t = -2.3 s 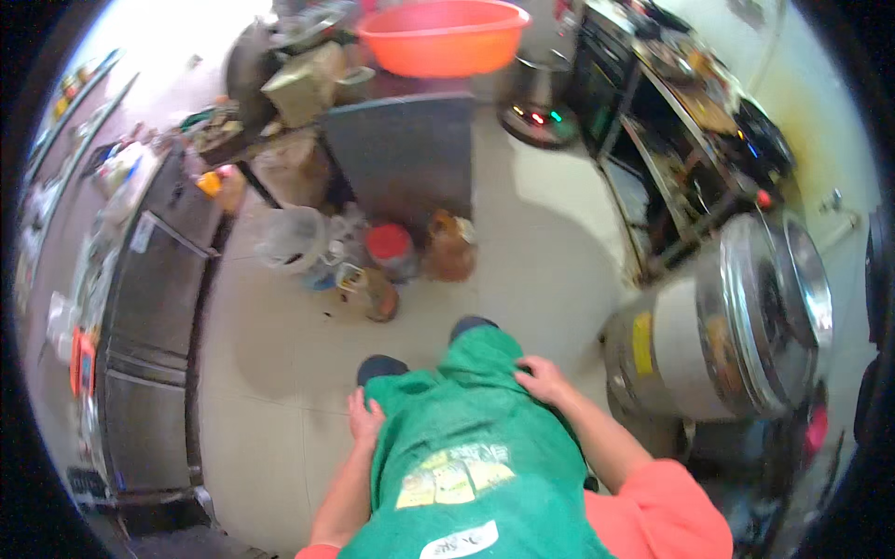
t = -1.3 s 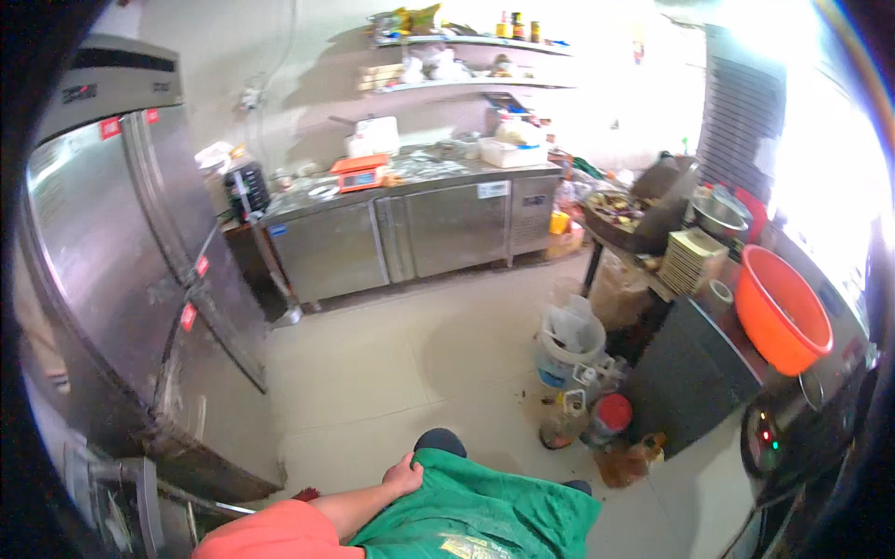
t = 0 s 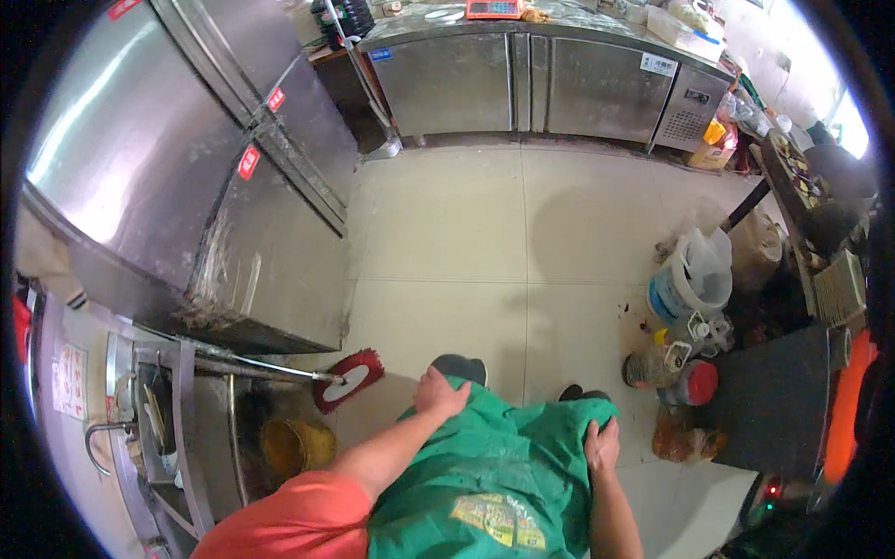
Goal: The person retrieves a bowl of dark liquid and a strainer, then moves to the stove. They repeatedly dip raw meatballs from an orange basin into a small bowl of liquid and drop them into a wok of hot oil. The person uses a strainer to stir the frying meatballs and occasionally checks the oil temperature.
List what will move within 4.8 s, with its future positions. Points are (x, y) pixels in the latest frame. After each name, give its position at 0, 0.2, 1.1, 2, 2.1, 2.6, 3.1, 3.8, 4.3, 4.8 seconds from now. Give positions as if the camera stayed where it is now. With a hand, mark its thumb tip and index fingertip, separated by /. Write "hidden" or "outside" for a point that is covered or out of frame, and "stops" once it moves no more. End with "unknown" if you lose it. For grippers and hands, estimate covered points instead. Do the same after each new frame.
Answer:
left hand: (467, 387)/(431, 373) (464, 388)/(429, 373) (355, 414)/(354, 421) (447, 162)/(446, 172) (417, 154)/(418, 165) (433, 92)/(434, 95) (541, 87)/(541, 96) (441, 99)/(438, 104) (458, 86)/(455, 91) (481, 60)/(470, 70)
right hand: (595, 426)/(614, 417) (590, 428)/(609, 417) (623, 385)/(623, 383) (646, 400)/(643, 400) (659, 400)/(658, 403) (648, 340)/(652, 348) (624, 295)/(622, 307) (685, 196)/(689, 206) (676, 146)/(681, 153) (694, 23)/(705, 24)

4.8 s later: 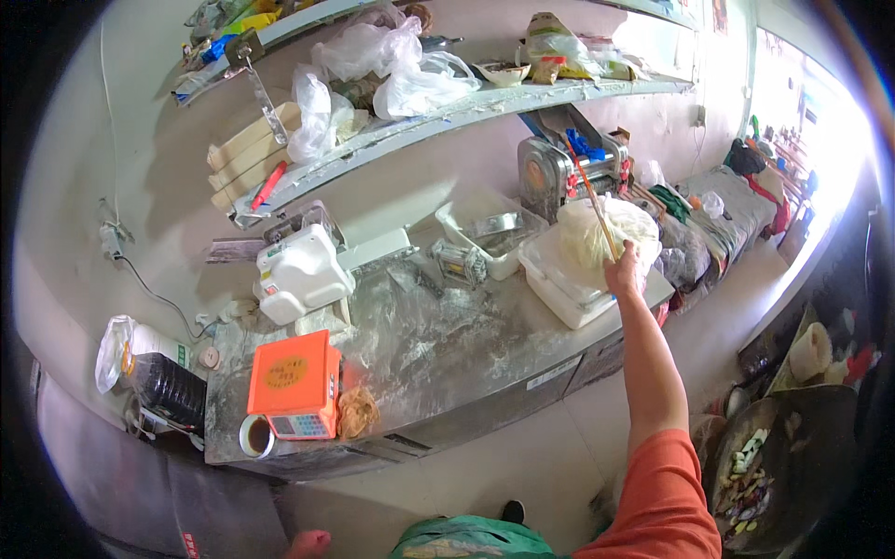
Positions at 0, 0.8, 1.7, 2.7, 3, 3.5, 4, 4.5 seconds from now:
white mesh swatter with red handle: (587, 189) (602, 277) hidden (169, 289) (126, 332) (127, 314) (64, 332) hidden
left hand: (327, 534)/(325, 546) (342, 547)/(343, 549) (472, 477)/(469, 474) (338, 549)/(331, 544) outside outside outside outside
right hand: (609, 260)/(627, 243) (567, 454)/(568, 458) (491, 438)/(490, 455) (216, 488)/(228, 496) (195, 503)/(207, 510) (206, 496)/(215, 500) (114, 486)/(126, 491) unknown

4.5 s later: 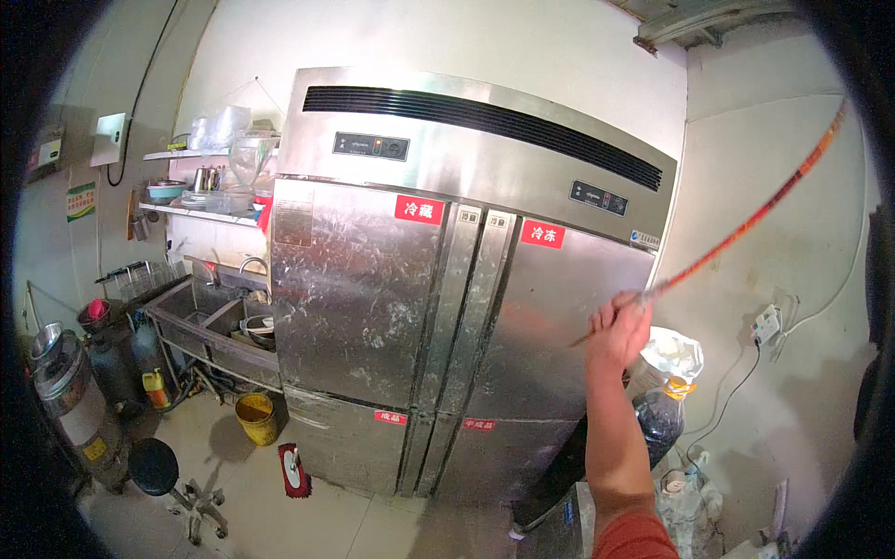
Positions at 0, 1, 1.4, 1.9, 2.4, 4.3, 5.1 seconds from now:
white mesh swatter with red handle: (776, 198) (370, 494) (399, 518) (294, 521) outside hidden hidden
small white bowl of dark liquid: outside outside outside outside (607, 557) (228, 496) (123, 461)
left hand: outside outside (437, 545)/outside (338, 523)/(358, 535) outside unknown
right hand: (635, 298)/(621, 307) outside outside outside outside (257, 496)/(252, 496) (144, 462)/(143, 465)

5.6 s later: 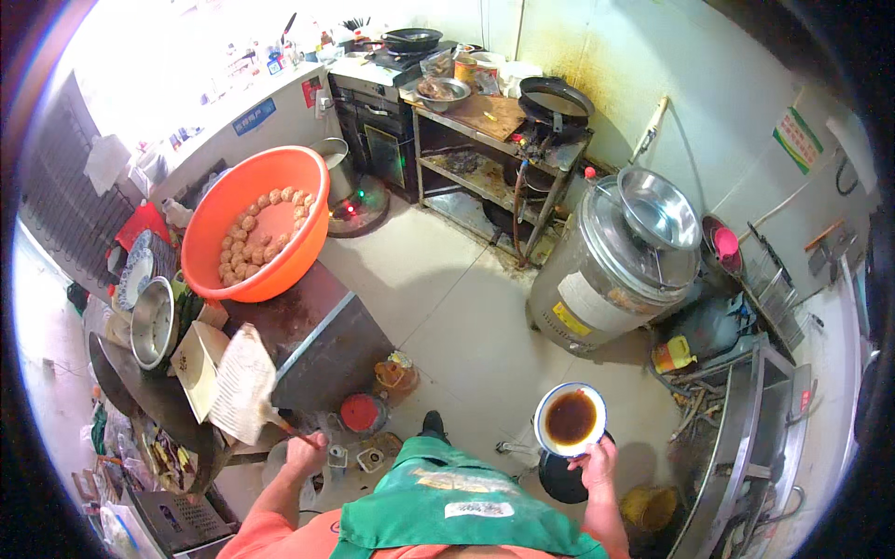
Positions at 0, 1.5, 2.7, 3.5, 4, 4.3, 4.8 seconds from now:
white mesh swatter with red handle: (273, 416) (309, 351) (278, 404) (281, 238) (319, 165) (325, 156) (347, 131)
small white bowl of dark liquid: (569, 419) (515, 164) (487, 120) (488, 112) stops
left hand: (324, 439)/(323, 444) (374, 332)/(375, 346) (383, 384)/(383, 395) (396, 210)/(406, 217) (358, 295)/(345, 295) (350, 297)/(346, 304) (343, 297)/(339, 305)
right hand: (590, 443)/(583, 436) (539, 188)/(533, 190) (492, 133)/(490, 137) (433, 210)/(425, 211) (475, 173)/(470, 164) (483, 163)/(480, 155) (485, 173)/(484, 167)

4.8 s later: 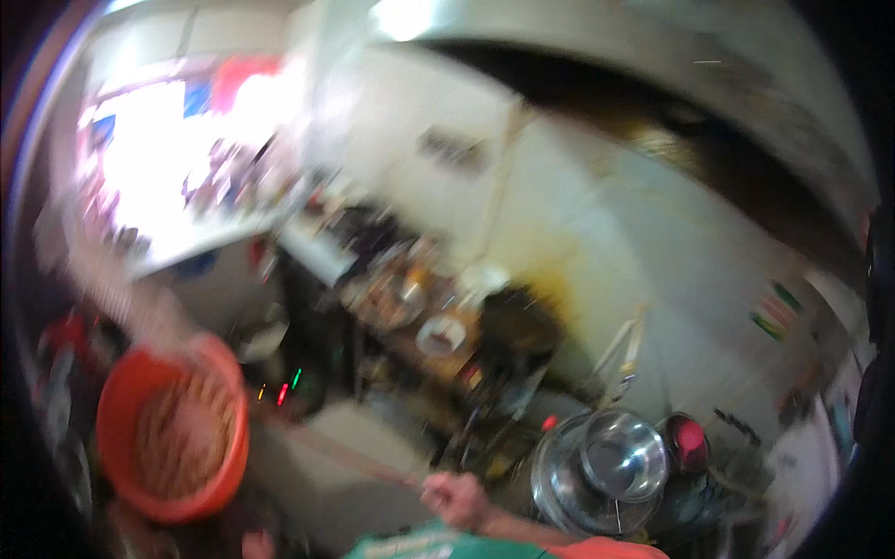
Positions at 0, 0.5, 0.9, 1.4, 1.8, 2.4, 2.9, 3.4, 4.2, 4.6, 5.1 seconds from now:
white mesh swatter with red handle: (259, 412) (424, 286) (389, 289) (399, 299) (389, 293) (241, 268) (121, 327) (324, 299) (415, 305) (449, 319) (407, 420)
left hand: (265, 532)/(261, 534) (263, 537)/(267, 548) (265, 541)/(269, 550) (267, 539)/(271, 549) (268, 538)/(271, 549) (269, 537)/(275, 549) (270, 535)/(276, 549) (270, 535)/(277, 549) (265, 533)/(272, 547) (267, 534)/(271, 546) (263, 539)/(266, 551)
right hand: (427, 494)/(426, 486) (420, 466)/(415, 475) (397, 456)/(397, 475) (384, 430)/(388, 444) (379, 424)/(380, 439) (233, 361)/(239, 377) (163, 372)/(171, 385) (342, 420)/(352, 430) (386, 441)/(399, 459) (414, 433)/(419, 450) (445, 473)/(455, 481)

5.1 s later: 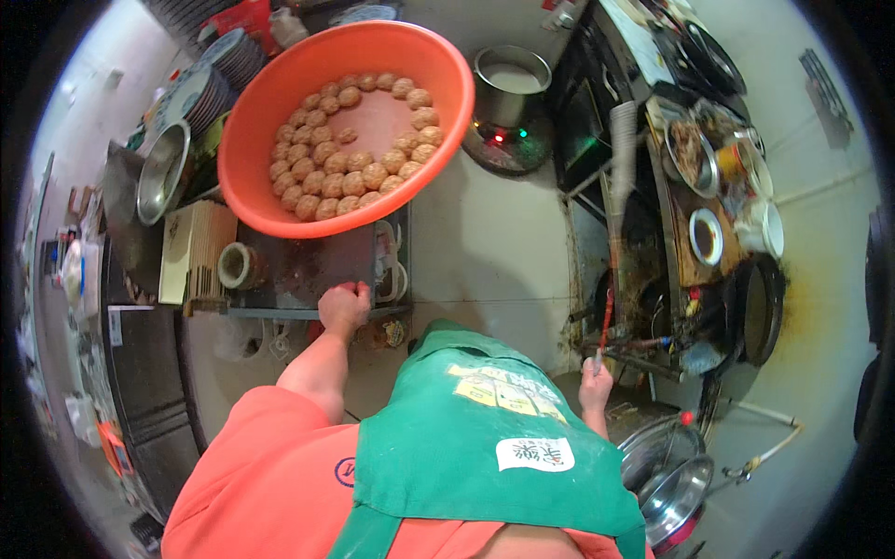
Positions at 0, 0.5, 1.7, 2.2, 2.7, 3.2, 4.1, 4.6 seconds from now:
white mesh swatter with red handle: (613, 279) (544, 350) (585, 230) (583, 252) (551, 243) (468, 241) (443, 291) (510, 269)
left hand: (362, 284)/(355, 295) (358, 284)/(351, 295) (353, 297)/(348, 307) (353, 295)/(349, 304) (345, 297)/(342, 314) (347, 295)/(338, 319) (344, 303)/(341, 318) (343, 296)/(334, 314)
right hand: (589, 361)/(586, 374) (553, 419)/(554, 429) (511, 356)/(498, 369) (492, 357)/(481, 363) (479, 338)/(468, 349) (450, 326)/(447, 332) (453, 383)/(454, 391) (492, 363)/(489, 373)

